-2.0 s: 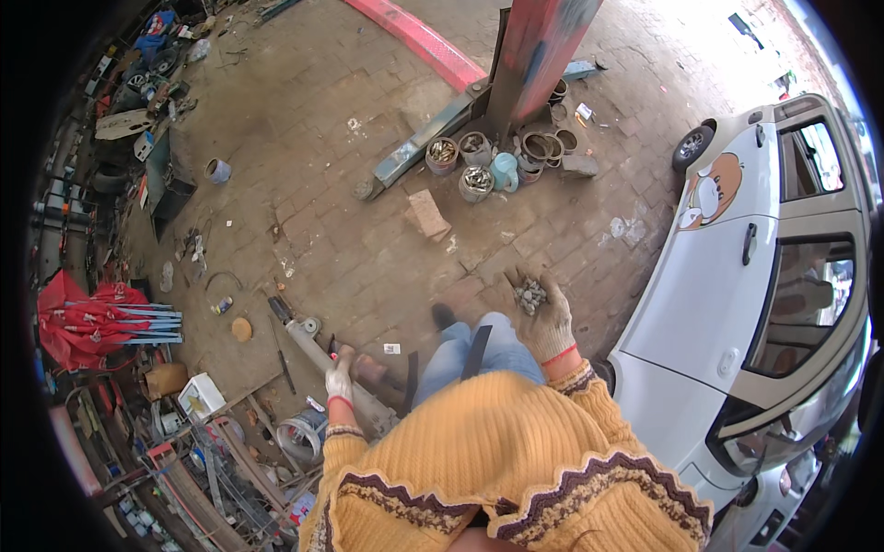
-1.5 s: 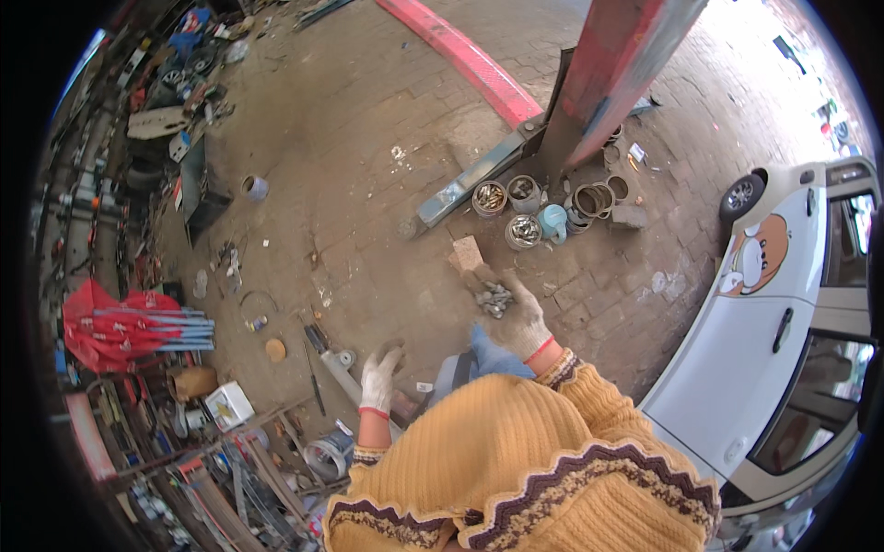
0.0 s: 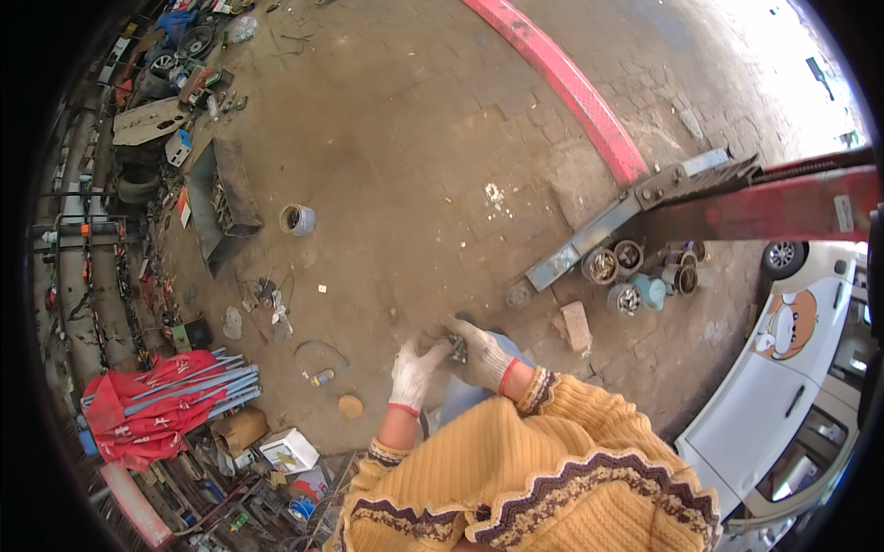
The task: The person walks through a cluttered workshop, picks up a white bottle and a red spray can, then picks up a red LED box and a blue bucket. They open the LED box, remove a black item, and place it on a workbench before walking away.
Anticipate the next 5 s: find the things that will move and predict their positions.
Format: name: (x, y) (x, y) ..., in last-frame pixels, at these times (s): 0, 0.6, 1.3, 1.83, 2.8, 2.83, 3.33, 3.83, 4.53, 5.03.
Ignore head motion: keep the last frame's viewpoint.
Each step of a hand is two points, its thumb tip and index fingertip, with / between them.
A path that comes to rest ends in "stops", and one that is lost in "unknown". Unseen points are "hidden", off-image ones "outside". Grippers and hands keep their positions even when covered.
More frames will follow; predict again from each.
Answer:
handful of metal bolts: (454, 346) (475, 91) outside outside outside outside outside outside outside hidden
left hand: (445, 343)/(440, 332) (470, 73)/(457, 82) outside outside outside outside outside outside outside outside
right hand: (441, 359)/(440, 333) (471, 77)/(460, 86) outside outside outside outside outside outside outside outside

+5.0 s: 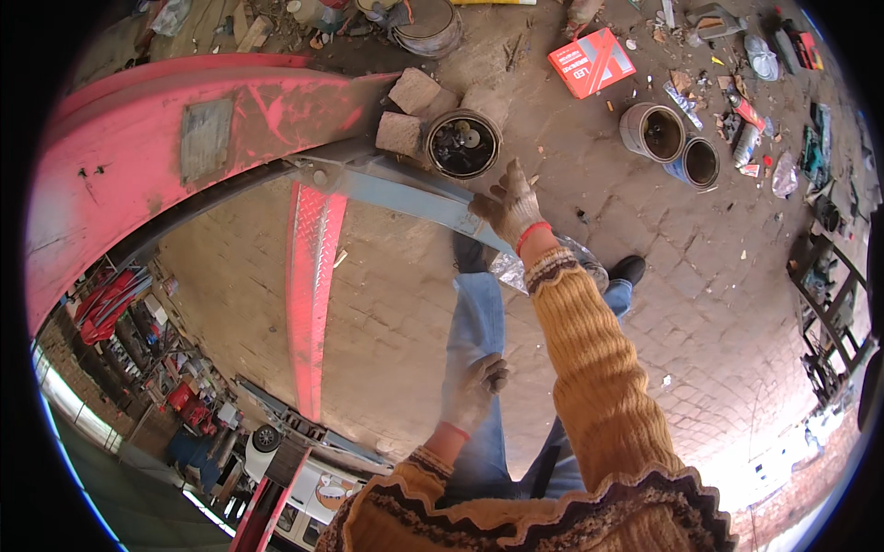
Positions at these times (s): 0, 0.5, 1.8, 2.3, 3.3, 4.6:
left hand: (484, 364)/(497, 356) (528, 357)/(529, 350) (638, 305)/(604, 292) (816, 274)/(794, 246) (759, 252)/(748, 248) (780, 216)/(769, 212)
right hand: (509, 160)/(499, 177) (656, 357)/(646, 353) (764, 429)/(757, 433) (809, 397)/(805, 394) (764, 252)/(763, 253) (740, 183)/(742, 168)

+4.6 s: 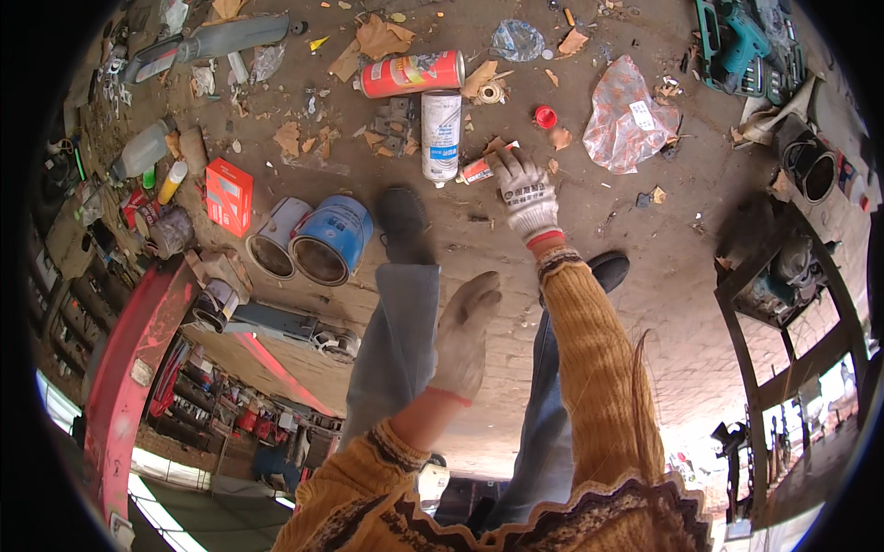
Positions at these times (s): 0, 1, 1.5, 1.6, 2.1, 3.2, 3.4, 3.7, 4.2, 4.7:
white and blue spray can: (441, 135) (437, 124) (522, 228) (504, 235) (374, 231) (405, 220) (413, 218) (403, 221) (392, 220) (477, 242)
red spray can: (410, 73) (410, 73) (410, 73) (410, 73) (410, 73) (416, 51) (446, 70) (466, 91) (463, 104) (653, 359)
small red and white tube: (483, 166) (588, 189) stops
left hand: (492, 300)/(490, 279) (399, 285)/(395, 266) (462, 296)/(448, 272) (456, 293)/(447, 275) (392, 283)/(395, 274) (426, 284)/(422, 270) (432, 289)/(430, 266) (419, 282)/(413, 268) (391, 274)/(398, 264) (452, 291)/(439, 270)
right hand: (506, 183)/(501, 156) (418, 161)/(462, 148) (521, 241)/(527, 233) (502, 264)/(509, 248) (474, 128)/(486, 103) (456, 64)/(466, 42) (468, 105)/(487, 97) (477, 110)/(492, 113) (443, 99)/(488, 87) (619, 361)/(648, 343)

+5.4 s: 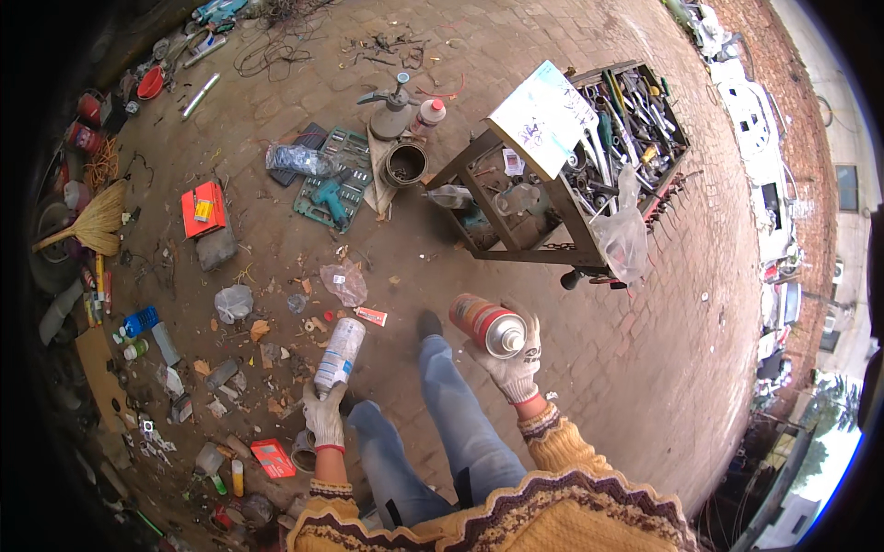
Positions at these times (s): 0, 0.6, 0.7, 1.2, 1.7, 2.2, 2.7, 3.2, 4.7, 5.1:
white and blue spray can: (340, 355) (402, 306) (413, 302) (584, 252) (623, 182) (615, 209) (615, 209) (615, 209) (615, 209) hidden
red spray can: (486, 324) (588, 175) (589, 178) (581, 177) stops
left hand: (339, 385)/(311, 379) (414, 353)/(372, 331) (422, 353)/(378, 325) (576, 314)/(546, 253) (642, 210)/(616, 173) (469, 308)/(455, 291) (413, 390)/(390, 368) (356, 440)/(347, 436) (370, 385)/(363, 376) (416, 378)/(410, 367)
right hand: (472, 336)/(507, 305) (579, 203)/(604, 188) (576, 217)/(596, 201) (569, 296)/(543, 284) (591, 293)/(565, 285) (509, 292)/(497, 287) (410, 381)/(403, 342) (352, 432)/(346, 416) (397, 312)/(399, 310) (407, 286)/(403, 277)

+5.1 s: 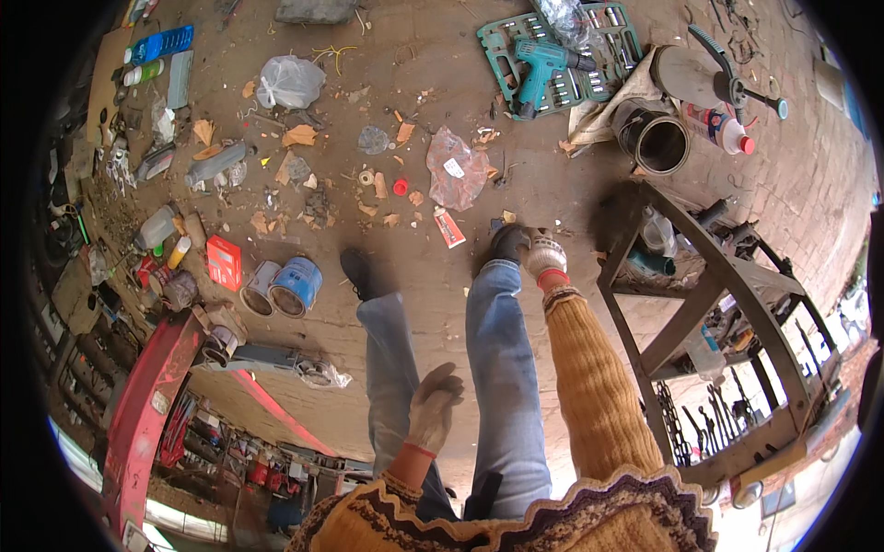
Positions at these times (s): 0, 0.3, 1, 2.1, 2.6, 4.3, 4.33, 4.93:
short rusty metal rod: hidden (266, 120) (266, 120) (266, 120) (266, 120) (266, 120) (266, 120) (284, 109)
left hand: (447, 395)/(449, 369) (422, 394)/(421, 376) (394, 409)/(397, 387) (368, 428)/(379, 415) (295, 415)/(311, 403) (259, 228)/(270, 217) (257, 229)/(268, 218) (258, 238)/(271, 229)
right hand: (518, 248)/(522, 229) (486, 211)/(492, 187) (519, 236)/(505, 228) (375, 217)/(373, 197) (304, 429)/(308, 410) (376, 164)/(380, 145) (368, 162)/(373, 142) (313, 112)/(322, 95)

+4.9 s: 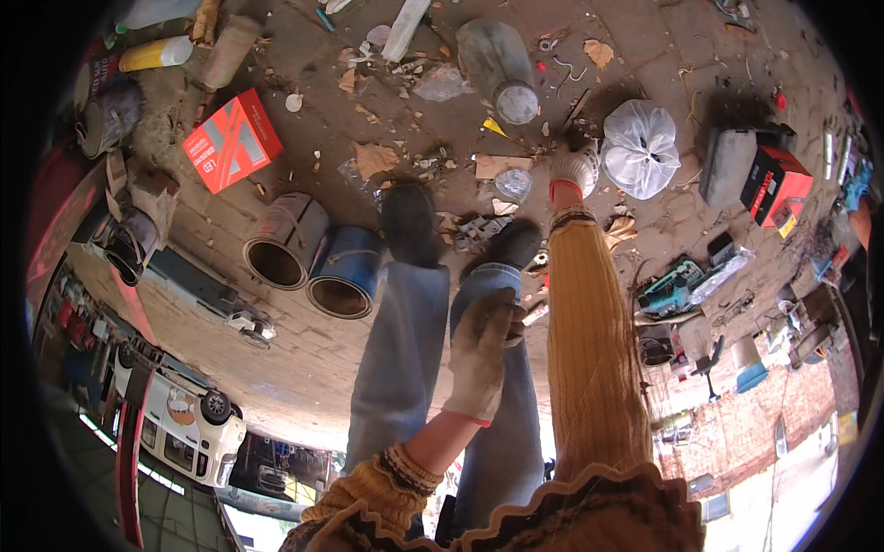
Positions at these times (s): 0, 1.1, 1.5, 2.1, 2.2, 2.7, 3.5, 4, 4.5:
short rusty metal rod: (575, 112) (543, 129) (543, 129) (543, 129) (543, 129) (543, 129) (543, 129) (543, 129) hidden
left hand: (500, 313)/(507, 300) (463, 298)/(472, 280) (438, 301)/(433, 275) (436, 315)/(428, 286) (434, 314)/(428, 287) (449, 310)/(452, 292) (428, 304)/(431, 282) (412, 296)/(420, 278) (425, 290)/(428, 267)
right hand: (568, 136)/(588, 131) (521, 274)/(522, 259) (465, 202)/(472, 188) (438, 171)/(442, 168) (430, 168)/(435, 159) (498, 226)/(483, 207) (480, 149)/(486, 135) (425, 85)/(423, 73) (510, 153)/(511, 136)

